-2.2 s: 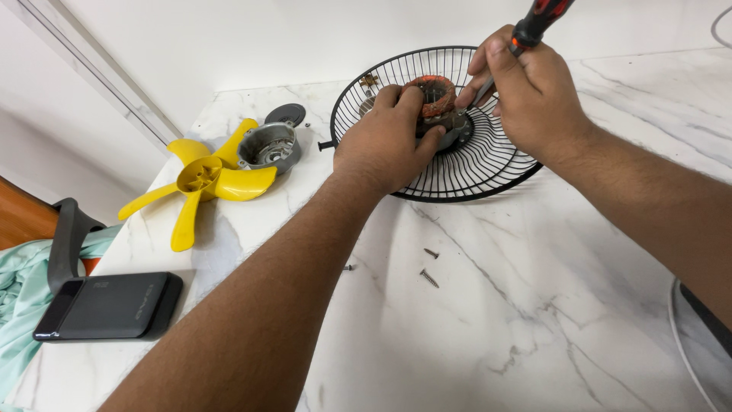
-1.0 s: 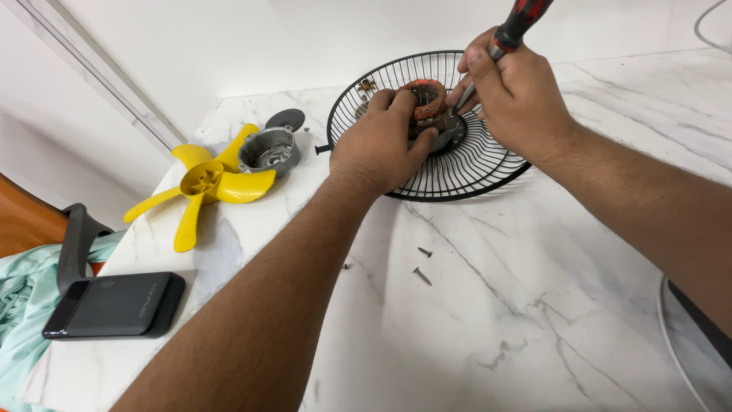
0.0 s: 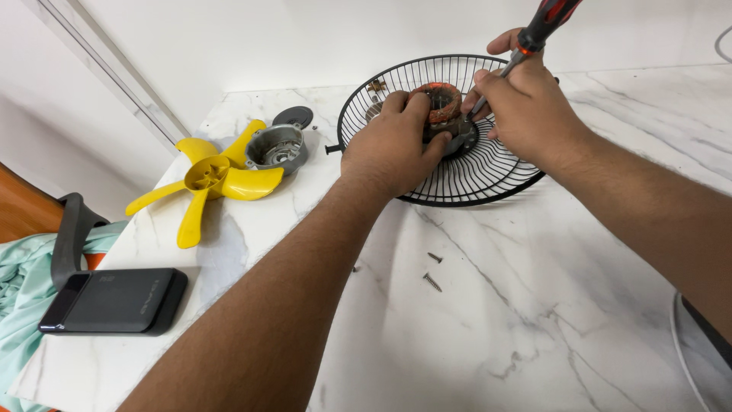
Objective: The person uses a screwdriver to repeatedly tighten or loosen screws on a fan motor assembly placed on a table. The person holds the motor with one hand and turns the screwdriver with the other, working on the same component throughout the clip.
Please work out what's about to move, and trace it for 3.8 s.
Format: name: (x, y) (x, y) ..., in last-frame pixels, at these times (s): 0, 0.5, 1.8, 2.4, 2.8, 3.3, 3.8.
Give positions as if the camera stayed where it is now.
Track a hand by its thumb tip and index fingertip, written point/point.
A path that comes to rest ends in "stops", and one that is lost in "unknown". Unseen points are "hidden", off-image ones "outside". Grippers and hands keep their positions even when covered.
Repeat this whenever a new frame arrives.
screwdriver with black and red handle: (522, 54) (513, 39) (500, 45) (517, 57) (513, 51) (514, 42) (488, 39)
right hand: (484, 74)/(493, 53) (481, 85)/(491, 64) (470, 87)/(478, 83) (476, 80)/(479, 63) (491, 82)/(477, 71) (498, 77)/(481, 57) (470, 84)/(470, 77)

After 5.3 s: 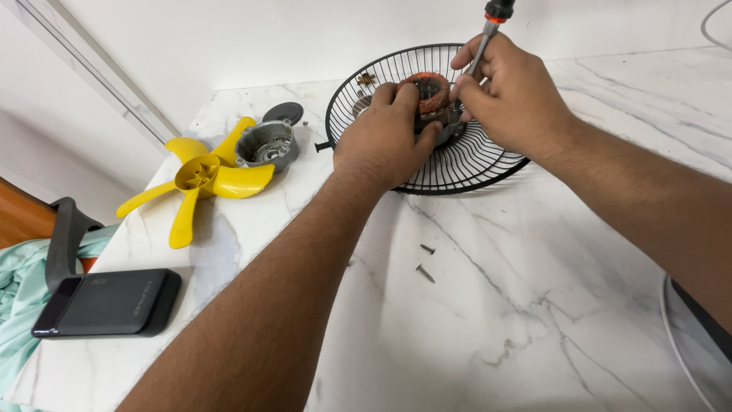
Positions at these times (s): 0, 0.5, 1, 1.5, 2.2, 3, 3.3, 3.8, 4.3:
screwdriver with black and red handle: (492, 26) (489, 26) (484, 22) (473, 21) (466, 28) (471, 30) (473, 25) (482, 27) (504, 34)
right hand: (463, 79)/(461, 64) (474, 75)/(459, 70) (464, 77)/(460, 72) (466, 75)/(455, 72) (453, 80)/(465, 74) (456, 73)/(459, 67) (458, 74)/(460, 75) (458, 76)/(473, 71) (479, 64)/(474, 55)

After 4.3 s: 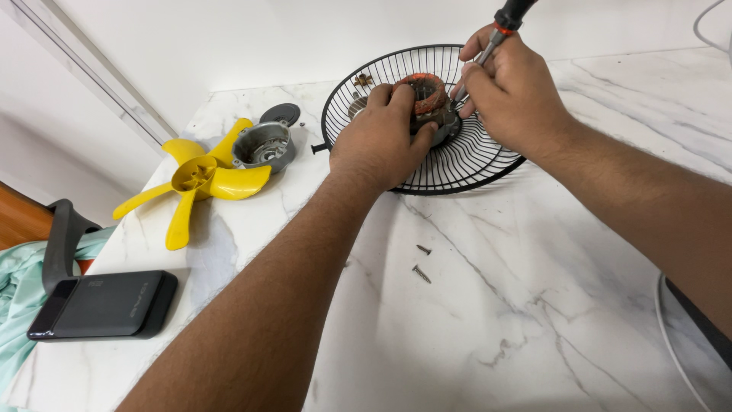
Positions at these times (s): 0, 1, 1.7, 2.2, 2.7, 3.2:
screwdriver with black and red handle: (499, 35) (503, 35) (500, 40) (498, 40) (505, 35) (516, 27)
right hand: (474, 65)/(469, 57) (475, 54)/(472, 54) (468, 60)/(468, 57) (467, 62)/(469, 59) (471, 56)/(473, 55) (478, 46)/(481, 45)

